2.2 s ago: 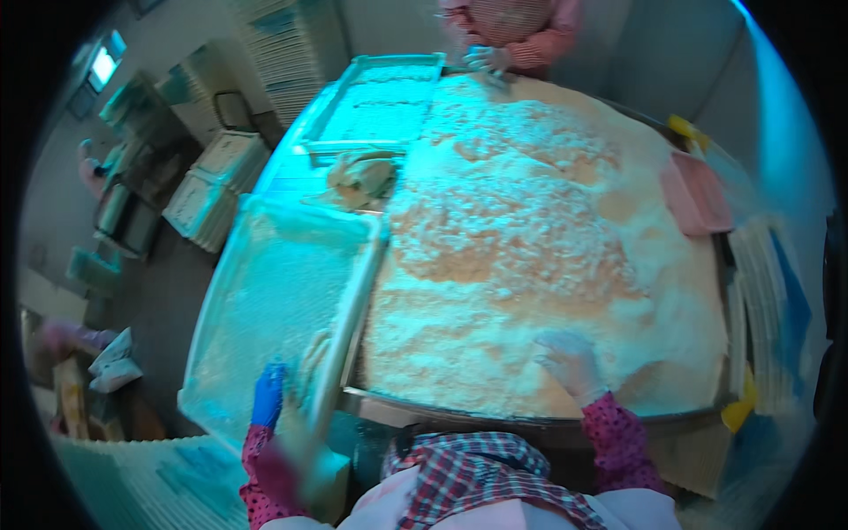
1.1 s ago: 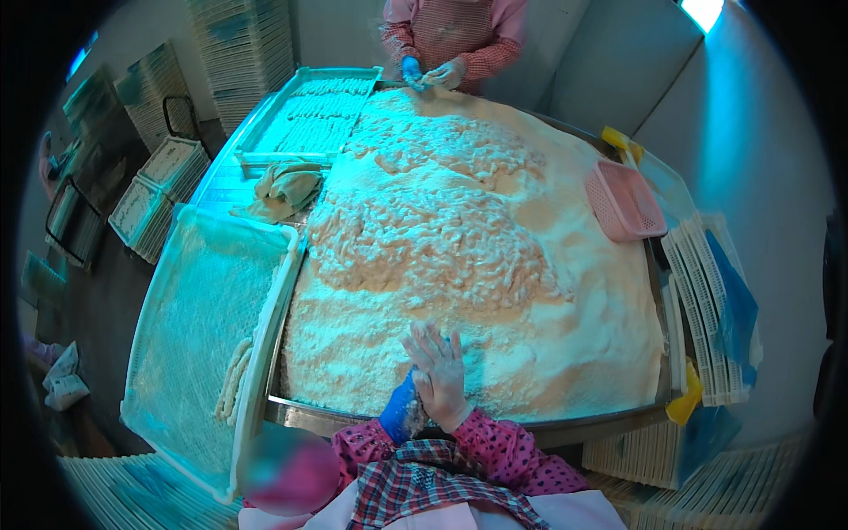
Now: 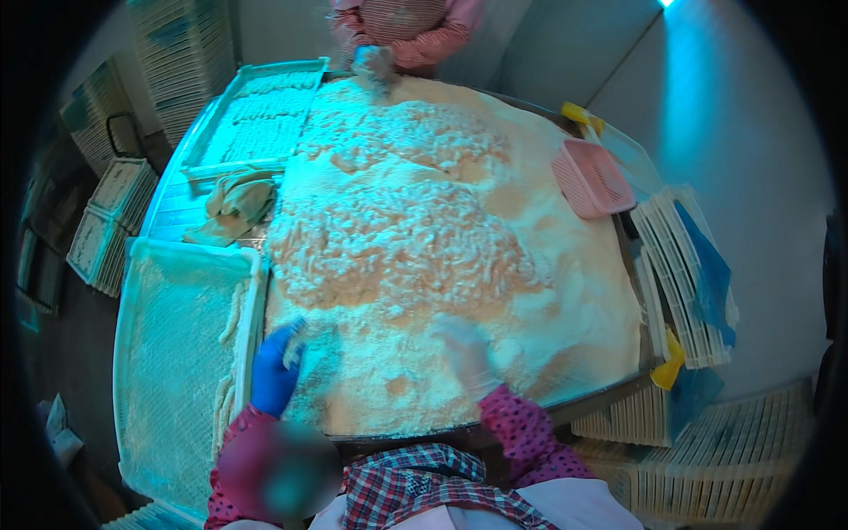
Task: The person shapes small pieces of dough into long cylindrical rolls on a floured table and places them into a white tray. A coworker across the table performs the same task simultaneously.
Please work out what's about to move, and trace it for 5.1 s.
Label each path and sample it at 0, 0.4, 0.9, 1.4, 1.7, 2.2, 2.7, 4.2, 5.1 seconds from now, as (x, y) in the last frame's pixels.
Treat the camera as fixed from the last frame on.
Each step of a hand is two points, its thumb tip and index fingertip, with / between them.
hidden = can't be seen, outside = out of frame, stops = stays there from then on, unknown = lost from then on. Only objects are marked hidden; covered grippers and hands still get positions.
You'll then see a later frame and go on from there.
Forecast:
floured dough roll: hidden hidden hidden hidden (479, 326) (458, 340) (379, 356) (381, 361) (411, 360)
left hand: (309, 349)/(306, 323) (389, 356)/(403, 341) (366, 372)/(374, 348) (382, 361)/(397, 347) (381, 361)/(388, 343) (384, 368)/(384, 347) (365, 342)/(373, 336) (373, 346)/(369, 340) (412, 357)/(418, 322)
right hand: (430, 352)/(423, 340) (508, 345)/(511, 330) (445, 364)/(443, 345) (451, 345)/(452, 327) (470, 336)/(469, 324) (446, 347)/(449, 338) (440, 361)/(436, 348) (497, 342)/(500, 331) (419, 404)/(419, 358)

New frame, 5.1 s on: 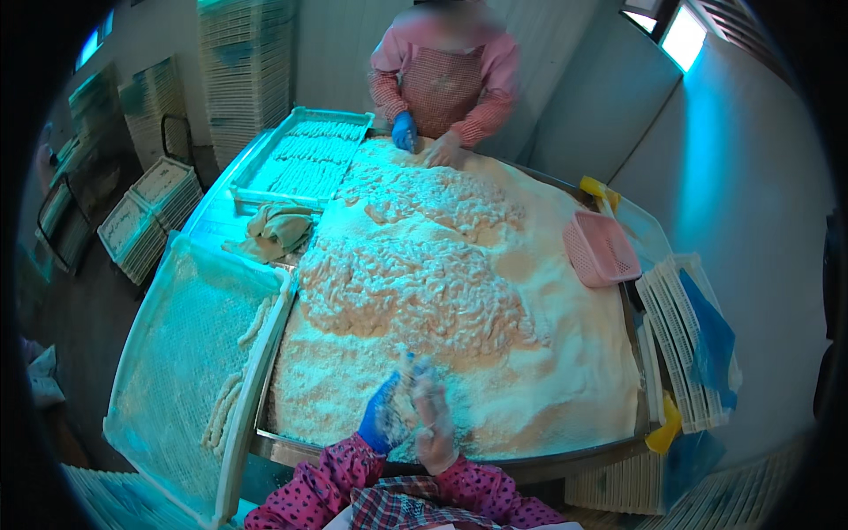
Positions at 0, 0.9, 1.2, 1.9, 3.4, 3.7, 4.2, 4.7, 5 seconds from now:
floured dough roll: (404, 388) (422, 403) (411, 406) (189, 466) (215, 482) stops
floured dough roll: hidden hidden hidden hidden (447, 397) (434, 384) (445, 394) (430, 397) (402, 397)
left hand: (405, 385)/(417, 359) (408, 390)/(409, 363) (413, 414)/(419, 374) (174, 449)/(189, 435) (369, 394)/(375, 379) (411, 397)/(420, 376) (416, 412)/(422, 386) (420, 376)/(436, 378) (390, 382)/(405, 363)

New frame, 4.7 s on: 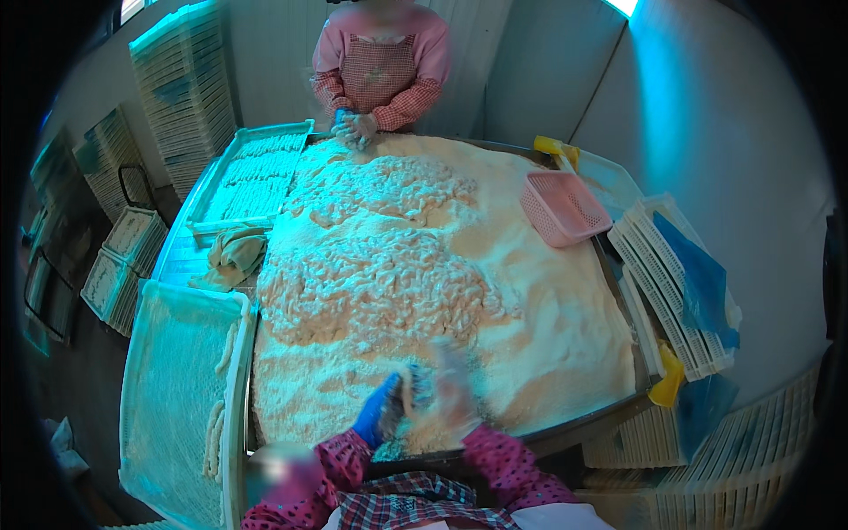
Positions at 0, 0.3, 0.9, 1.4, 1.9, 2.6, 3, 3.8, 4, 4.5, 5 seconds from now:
floured dough roll: (407, 391) (373, 397) (224, 353) (230, 344) (224, 351) stops
floured dough roll: hidden hidden (449, 301) (453, 303) (436, 373) (348, 373) (353, 393) (354, 412) (303, 430) (224, 507) (216, 505)
floured dough roll: hidden hidden hidden hidden hidden hidden hidden hidden hidden (469, 283) (426, 355)
left hand: (390, 373)/(410, 371) (361, 384)/(373, 362) (212, 337)/(218, 333) (228, 324)/(225, 318) (251, 385)/(243, 362) (336, 363)/(350, 359) (343, 374)/(356, 355) (325, 399)/(345, 381) (275, 420)/(294, 406) (203, 508)/(213, 502) (299, 432)/(280, 403)
right hand: (428, 380)/(431, 352) (378, 396)/(380, 353) (446, 306)/(454, 298) (447, 309)/(454, 301) (439, 383)/(435, 369) (422, 391)/(418, 378) (380, 394)/(379, 375) (382, 369)/(386, 336) (448, 297)/(452, 287) (457, 291)/(467, 277) (427, 354)/(426, 342)

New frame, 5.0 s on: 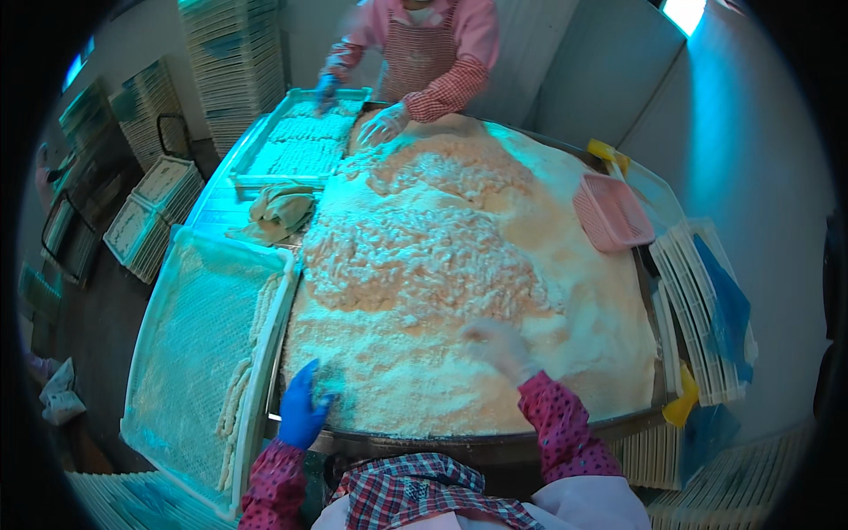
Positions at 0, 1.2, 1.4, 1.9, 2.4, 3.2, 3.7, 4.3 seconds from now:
floured dough roll: (473, 337) (466, 359) (464, 362) (450, 357) (367, 321) (418, 360) (397, 364) (418, 388)
left hand: (329, 399)/(314, 367) (438, 382)/(442, 357) (442, 373)/(449, 351) (426, 371)/(435, 351) (367, 344)/(368, 314) (407, 376)/(410, 354) (389, 345)/(401, 340) (417, 365)/(433, 352)
right hand: (474, 336)/(475, 324) (500, 367)/(515, 352) (468, 372)/(485, 348) (457, 366)/(463, 343) (449, 367)/(446, 354) (467, 378)/(469, 359) (446, 373)/(445, 359) (410, 372)/(406, 335)

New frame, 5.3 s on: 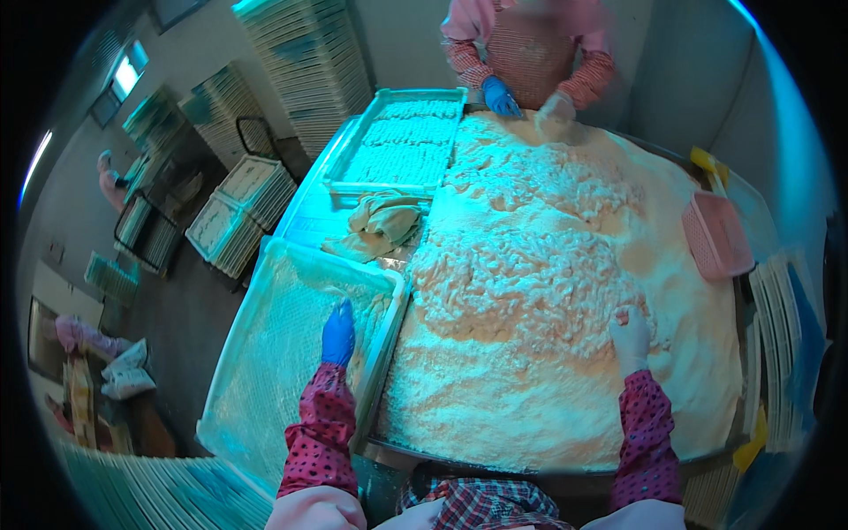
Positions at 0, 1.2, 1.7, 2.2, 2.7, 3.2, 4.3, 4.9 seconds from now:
floured dough roll: (621, 317) (557, 397) (502, 401) (523, 387) (517, 441) (298, 384) hidden hidden
floured dough roll: hidden hidden hidden hidden hidden (601, 401) (541, 392) (475, 397)
left hand: (344, 303)/(348, 300) (550, 407)/(563, 387) (498, 412)/(504, 395) (528, 396)/(527, 374) (510, 407)/(524, 374) (294, 384)/(307, 378) (526, 384)/(541, 383) (454, 366)/(471, 355)
right hand: (614, 320)/(619, 314) (638, 368)/(648, 350) (624, 380)/(629, 372) (581, 392)/(597, 373) (518, 427)/(535, 379) (588, 401)/(594, 384) (571, 393)/(584, 364) (634, 318)/(641, 315)

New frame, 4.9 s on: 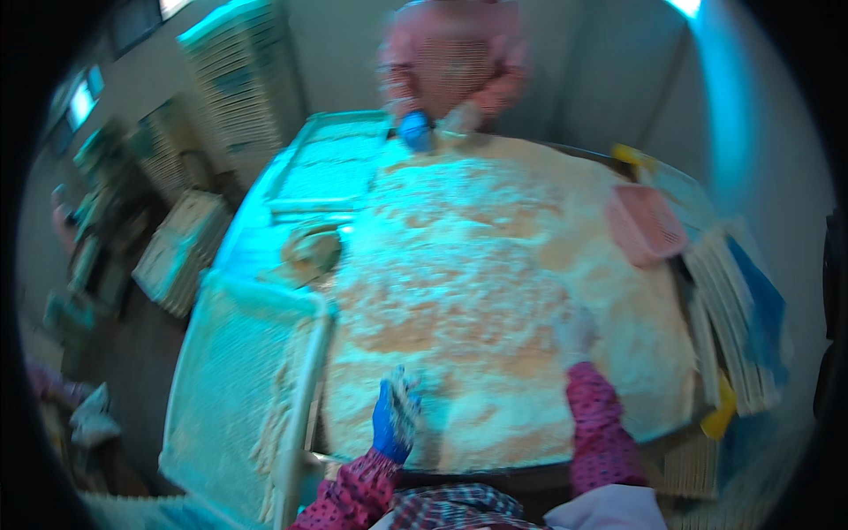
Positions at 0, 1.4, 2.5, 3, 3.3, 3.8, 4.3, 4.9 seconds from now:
floured dough roll: hidden (594, 336) (443, 415) (462, 418) (473, 411) (239, 473) (266, 486) hidden
left hand: (378, 378)/(395, 368) (467, 409)/(471, 394) (437, 386)/(444, 374) (427, 421)/(433, 389) (442, 414)/(452, 387) (230, 469)/(246, 459) (271, 458)/(269, 445) (512, 405)/(518, 379)
right hand: (559, 314)/(567, 311) (595, 337)/(599, 330) (495, 403)/(493, 393) (445, 427)/(439, 392) (451, 437)/(450, 395) (605, 344)/(610, 335) (568, 367)/(569, 362) (587, 340)/(596, 327)

